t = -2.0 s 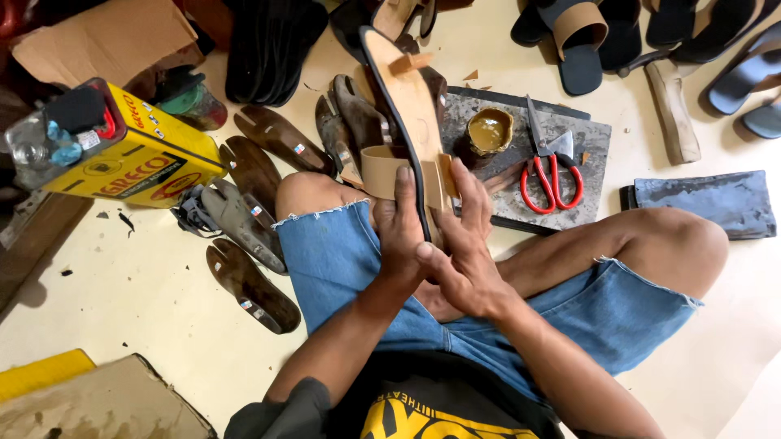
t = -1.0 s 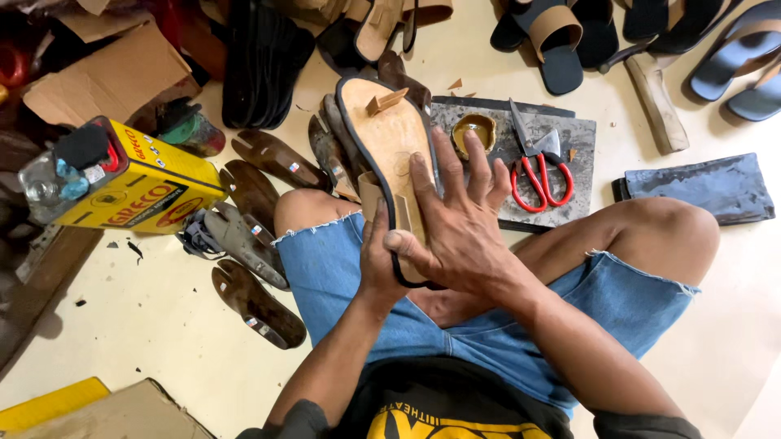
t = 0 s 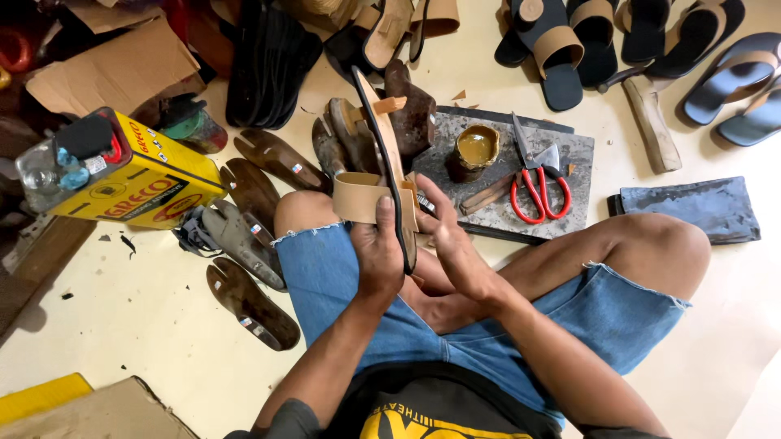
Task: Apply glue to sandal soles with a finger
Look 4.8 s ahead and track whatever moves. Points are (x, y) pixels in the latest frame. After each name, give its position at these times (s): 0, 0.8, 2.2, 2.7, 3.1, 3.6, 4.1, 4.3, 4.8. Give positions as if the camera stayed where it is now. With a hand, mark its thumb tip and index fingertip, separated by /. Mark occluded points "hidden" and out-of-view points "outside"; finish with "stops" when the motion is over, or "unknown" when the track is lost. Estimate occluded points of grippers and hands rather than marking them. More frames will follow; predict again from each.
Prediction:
black sandal with tan strap: (384, 171) (384, 179) outside outside stops
black sandal with tan strap: (552, 49) (552, 49) (552, 49) (552, 49) (575, 30) (542, 62) (383, 207) (363, 288) (371, 295)
left hand: (386, 188)/(397, 182) (374, 182)/(396, 190) outside (557, 27)/(535, 8) (562, 33)/(565, 1) (508, 53)/(477, 15) (373, 164)/(370, 152) (354, 252)/(352, 236) (366, 272)/(369, 251)
right hand: (431, 235)/(398, 206) (445, 239)/(432, 181) (559, 123)/(558, 110) (567, 119)/(570, 105) (666, 83)/(665, 76) (542, 151)/(644, 71) (520, 182)/(535, 123) (468, 192)/(476, 161) (470, 177)/(471, 137)

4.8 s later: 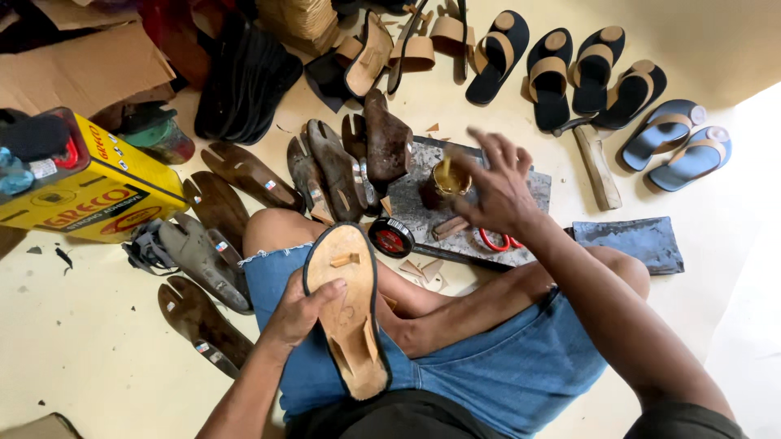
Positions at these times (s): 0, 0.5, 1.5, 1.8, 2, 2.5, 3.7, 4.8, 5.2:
black sandal with tan strap: (347, 310) (352, 292) (396, 275) (397, 273) (399, 270) (407, 266) (398, 280) (404, 284) (397, 294)
left hand: (346, 285)/(349, 263) (358, 255)/(355, 241) (361, 223)/(388, 219) (357, 221)/(386, 217) (358, 226)/(386, 222) (366, 223)/(402, 207) (343, 229)/(400, 220) (344, 232)/(404, 217) (348, 244)/(401, 232)
right hand: (451, 196)/(454, 159) (472, 206)/(468, 165) (412, 266)/(407, 222) (409, 260)/(412, 227) (406, 261)/(406, 216) (402, 270)/(393, 219) (428, 270)/(416, 212) (399, 294)/(388, 236) (418, 273)/(408, 216)

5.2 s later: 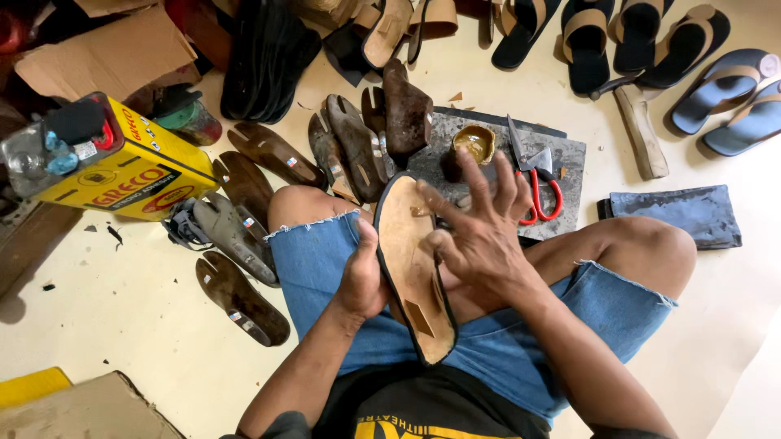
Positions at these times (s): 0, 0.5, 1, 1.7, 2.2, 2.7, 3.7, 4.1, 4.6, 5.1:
black sandal with tan strap: (412, 268) (372, 214) (384, 170) (323, 188) (354, 169) (390, 150) (380, 158) (365, 151) (371, 160) (387, 177)
left hand: (359, 218)/(415, 206) (301, 189)/(352, 154) (372, 235)/(382, 245) (281, 219)/(318, 186) (328, 187)/(364, 180) (380, 176)/(390, 172) (367, 175)/(386, 184) (347, 178)/(379, 165) (344, 180)/(379, 161) (356, 202)/(389, 182)
right hand: (428, 246)/(419, 189) (405, 300)/(431, 201) (387, 269)/(457, 187) (458, 151)/(470, 152) (482, 163)/(493, 145) (407, 219)/(406, 158) (369, 236)/(396, 148) (358, 288)/(386, 196) (366, 301)/(361, 213) (377, 269)/(382, 176)

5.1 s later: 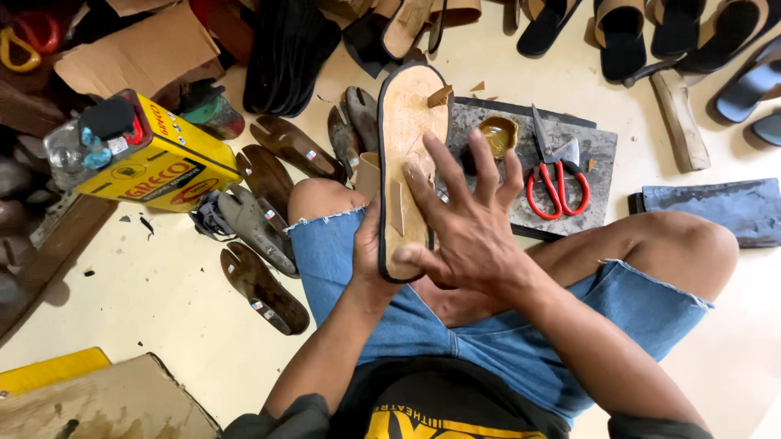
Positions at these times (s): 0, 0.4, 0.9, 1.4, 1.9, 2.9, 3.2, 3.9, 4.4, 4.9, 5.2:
black sandal with tan strap: (409, 171) (392, 170) (377, 180) (347, 177) (385, 174) (409, 181) (411, 182) (398, 180) (401, 170) (394, 171) (404, 184)
left hand: (378, 196)/(411, 176) (365, 189)/(400, 174) (352, 190)/(373, 174) (341, 203)/(348, 195) (375, 185)/(372, 164) (404, 194)/(387, 164) (428, 207)/(368, 176) (413, 205)/(346, 184) (415, 200)/(357, 180) (379, 186)/(394, 174) (389, 204)/(391, 184)
right hand: (397, 266)/(403, 171) (389, 291)/(388, 215) (416, 279)/(399, 219) (481, 128)/(494, 134) (494, 179)/(506, 167) (452, 257)/(430, 211) (443, 244)/(431, 186) (458, 229)/(438, 168) (426, 260)/(408, 217) (394, 305)/(399, 225) (445, 236)/(419, 186)

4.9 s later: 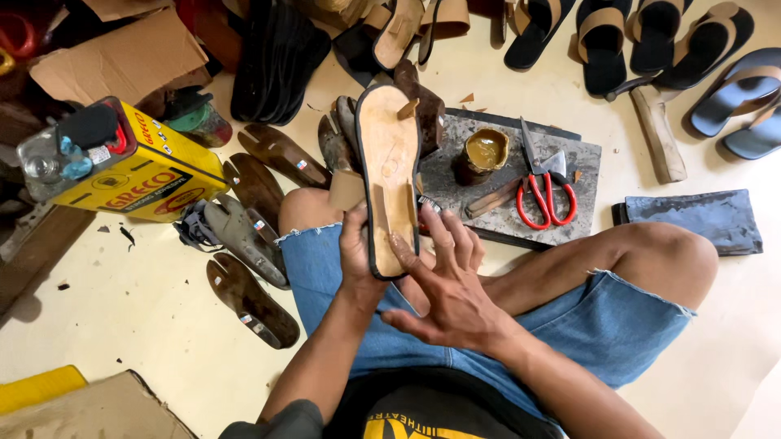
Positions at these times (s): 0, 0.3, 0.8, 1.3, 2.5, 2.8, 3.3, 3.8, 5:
black sandal with tan strap: (389, 180) (401, 194) (381, 196) (383, 204) outside outside (493, 7) stops
small open can of glue: (483, 155) (483, 155) (483, 155) (483, 155) (510, 90) (499, 103) (490, 131) (481, 155) (462, 164)
left hand: (374, 196)/(389, 184) (384, 213)/(386, 194) (367, 195)/(387, 196) (360, 209)/(380, 207) (401, 57)/(408, 38) (415, 22)/(410, 2) (471, 159)/(468, 112) (483, 176)/(470, 135) (463, 183)/(455, 140)
right hand: (389, 315)/(395, 234) (438, 245)/(413, 196) (405, 275)/(378, 249) (455, 199)/(456, 144) (501, 78)/(548, 21) (476, 140)/(479, 103) (475, 170)/(477, 153) (540, 158)/(562, 122) (495, 148)/(482, 140)

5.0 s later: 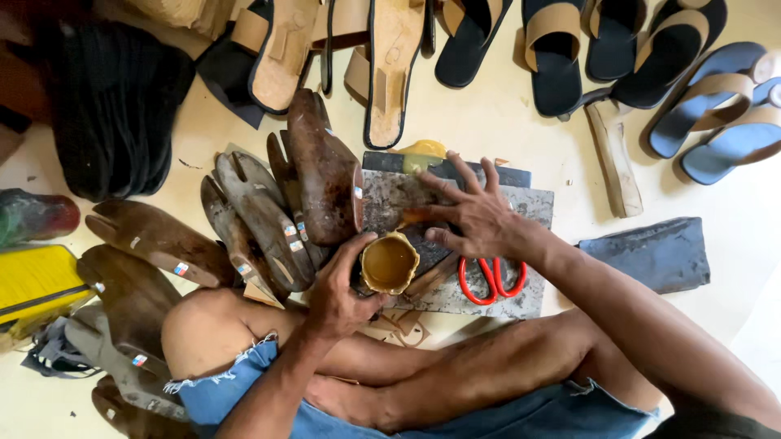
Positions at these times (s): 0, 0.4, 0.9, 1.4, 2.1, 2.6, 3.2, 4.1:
small open can of glue: (388, 263) (388, 252) (379, 258) (378, 266) (367, 274) (385, 270) (385, 270) (363, 256)
left hand: (391, 291)/(374, 237) (405, 278)/(376, 230) (397, 279)/(363, 237) (396, 292)/(366, 239) (385, 299)/(354, 245) (399, 297)/(371, 240) (402, 292)/(374, 235) (386, 276)/(348, 234)
right hand: (427, 238)/(411, 215) (447, 278)/(400, 264) (409, 244)/(402, 188) (454, 254)/(419, 226) (400, 257)/(384, 210) (454, 268)/(414, 243) (462, 260)/(419, 212) (444, 264)/(408, 269)

